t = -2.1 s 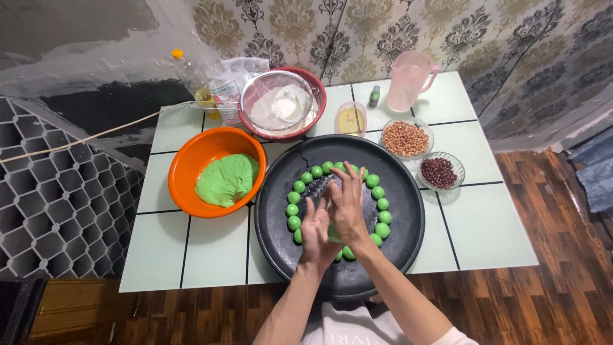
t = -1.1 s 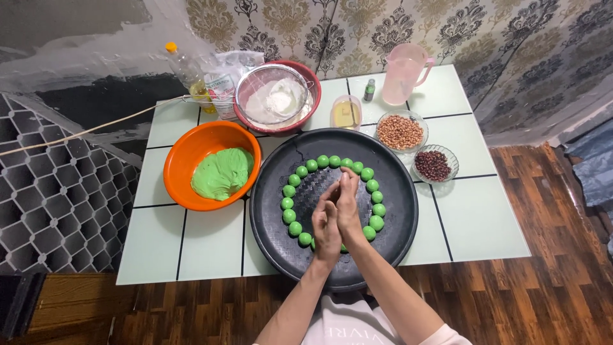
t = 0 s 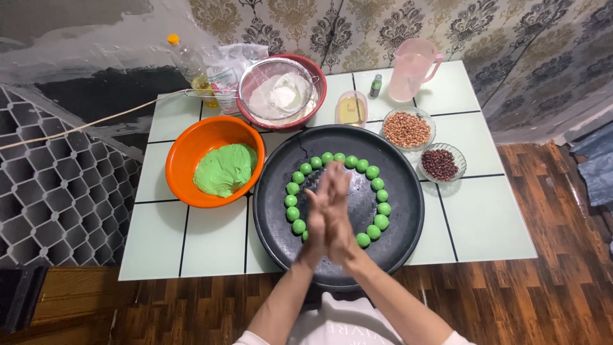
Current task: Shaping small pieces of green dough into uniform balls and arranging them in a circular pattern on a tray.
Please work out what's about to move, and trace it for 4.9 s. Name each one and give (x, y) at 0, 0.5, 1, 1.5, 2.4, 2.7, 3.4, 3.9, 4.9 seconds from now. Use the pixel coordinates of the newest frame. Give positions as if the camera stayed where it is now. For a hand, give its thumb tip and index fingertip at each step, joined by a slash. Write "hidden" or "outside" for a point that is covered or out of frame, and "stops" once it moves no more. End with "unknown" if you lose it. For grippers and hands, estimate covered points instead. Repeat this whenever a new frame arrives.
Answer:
small green dough piece: hidden hidden hidden hidden hidden (332, 213) (319, 219) (318, 228) (307, 212)
left hand: (302, 190)/(328, 162) (286, 190)/(322, 163) (301, 206)/(345, 183) (285, 192)/(316, 160) (290, 185)/(325, 162) (306, 187)/(327, 165) (280, 188)/(320, 163) (276, 187)/(321, 158) (260, 185)/(301, 151)
right hand: (334, 211)/(334, 170) (327, 190)/(329, 159) (310, 189)/(334, 154) (305, 194)/(316, 165) (308, 202)/(313, 165) (351, 175)/(355, 143) (333, 179)/(338, 152) (311, 178)/(324, 149) (309, 226)/(308, 200)

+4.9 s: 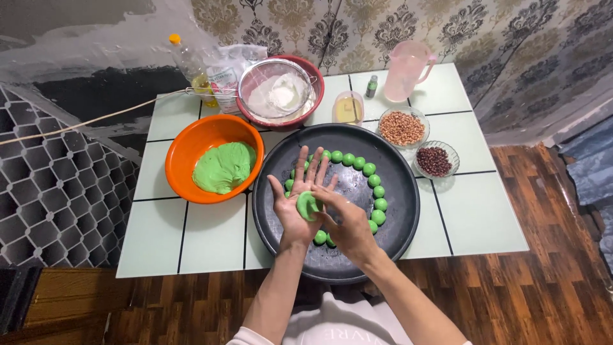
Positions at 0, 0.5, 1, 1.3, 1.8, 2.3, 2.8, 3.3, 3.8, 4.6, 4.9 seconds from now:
small green dough piece: (308, 205) (316, 205) (319, 232) (315, 231) (315, 233) (309, 222) (303, 212) (306, 213) (315, 220) (311, 210) (321, 189)
left hand: (263, 177)/(302, 146) (272, 181)/(315, 162) (281, 195)/(327, 173) (277, 192)/(318, 172) (281, 195)/(316, 170) (280, 194)/(310, 176) (261, 186)/(298, 161) (263, 186)/(303, 159) (273, 186)/(319, 164) (267, 181)/(308, 157) (273, 179)/(309, 165)
right hand: (310, 219)/(310, 193) (312, 211)/(311, 197) (314, 177)/(326, 150) (313, 178)/(313, 152) (309, 179)/(312, 154) (293, 191)/(301, 161) (300, 214)/(298, 206) (312, 215)/(309, 211) (329, 190)/(328, 167) (307, 209)/(308, 194) (322, 200)/(319, 188)

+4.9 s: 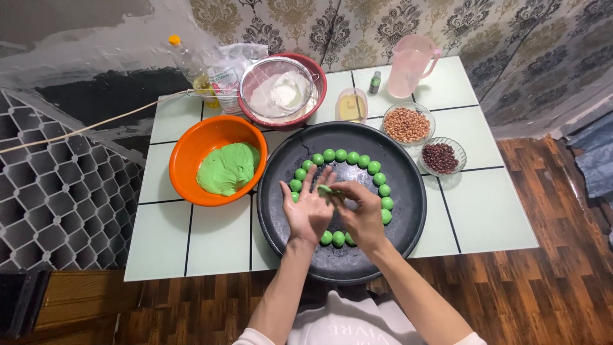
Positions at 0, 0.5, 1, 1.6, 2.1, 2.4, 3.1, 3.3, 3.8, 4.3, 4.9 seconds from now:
small green dough piece: (326, 190) (323, 230) (313, 216) (319, 215) (319, 210) (318, 218) (311, 222) (314, 224) (316, 230) (320, 230) (315, 223)
left hand: (277, 180)/(313, 164) (277, 187)/(331, 161) (274, 184)/(314, 159) (273, 186)/(313, 152) (273, 180)/(316, 151) (278, 184)/(318, 151) (268, 195)/(322, 172) (273, 196)/(326, 177) (276, 202)/(333, 177) (277, 195)/(342, 189) (278, 191)/(327, 171)
right hand: (327, 201)/(323, 189) (313, 182)/(319, 155) (315, 173)/(312, 147) (321, 160)/(319, 139) (318, 155)/(318, 135) (303, 171)/(316, 141) (328, 195)/(320, 178) (329, 196)/(321, 190) (336, 194)/(341, 187) (339, 191)/(334, 185) (324, 216)/(318, 220)

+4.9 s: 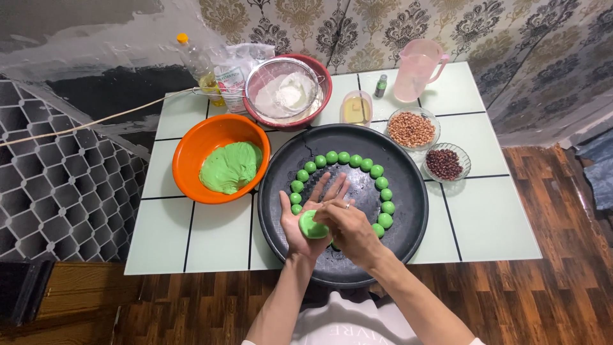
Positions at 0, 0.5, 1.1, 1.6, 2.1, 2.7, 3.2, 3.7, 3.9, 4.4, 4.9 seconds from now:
small green dough piece: (313, 224) (314, 222) (321, 229) (311, 233) (314, 224) (323, 198) (324, 239) (316, 224) (315, 218) (328, 202) (328, 196)
left hand: (278, 190)/(328, 172) (276, 192)/(319, 171) (282, 195)/(323, 175) (273, 200)/(312, 180) (273, 194)/(311, 167) (280, 191)/(317, 175) (282, 195)/(331, 174) (272, 189)/(314, 167) (280, 186)/(315, 167) (298, 173)/(329, 161) (300, 167)/(330, 153)
right hand: (323, 218)/(316, 221) (320, 209)/(311, 197) (304, 186)/(308, 164) (299, 189)/(303, 158) (317, 221)/(310, 200) (319, 213)/(318, 199) (311, 185)/(325, 159) (308, 175)/(311, 151) (302, 177)/(306, 152) (336, 161)/(339, 156) (403, 148)/(400, 143)

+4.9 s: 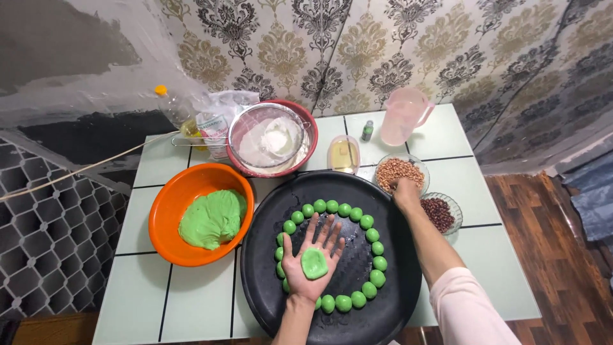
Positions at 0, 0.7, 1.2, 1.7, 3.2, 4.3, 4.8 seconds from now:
small green dough piece: (314, 264) (307, 260) (311, 258) (321, 277) (317, 287) (312, 290) (308, 289)
pinch of peanuts: hidden hidden (317, 258) (321, 282) hidden hidden hidden
left hand: (284, 233)/(316, 213) (282, 230)/(310, 213) (281, 229)/(314, 211) (289, 244)/(324, 226) (286, 253)/(321, 233) (281, 252)/(325, 237) (277, 254)/(314, 235)
right hand: (393, 190)/(390, 185) (399, 179)/(401, 177) (329, 255)/(318, 254) (336, 279)/(318, 275) (325, 285)/(316, 290) (318, 294)/(308, 282) (325, 289)/(310, 287)

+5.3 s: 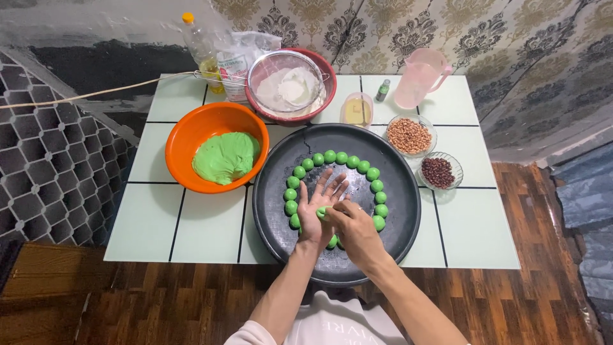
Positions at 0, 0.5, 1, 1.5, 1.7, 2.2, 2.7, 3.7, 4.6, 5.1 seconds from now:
small green dough piece: (323, 213) (330, 218) (328, 221) (339, 226) (342, 220) (341, 224) (329, 230) (322, 225) (309, 226) (312, 226)
left hand: (297, 181)/(330, 170) (297, 185)/(335, 175) (300, 184)/(346, 178) (315, 182)/(363, 182) (313, 179)/(358, 176) (309, 187)/(354, 180) (300, 186)/(350, 183) (297, 182)/(345, 183) (280, 184)/(327, 179) (282, 183)/(330, 179)
right hand: (330, 218)/(326, 214) (338, 220)/(329, 222) (347, 226)/(328, 223) (353, 232)/(342, 228) (341, 230)/(341, 227) (348, 229)/(340, 221) (348, 230)/(333, 224) (336, 227)/(319, 219) (318, 224)/(307, 217) (318, 219)/(312, 224)

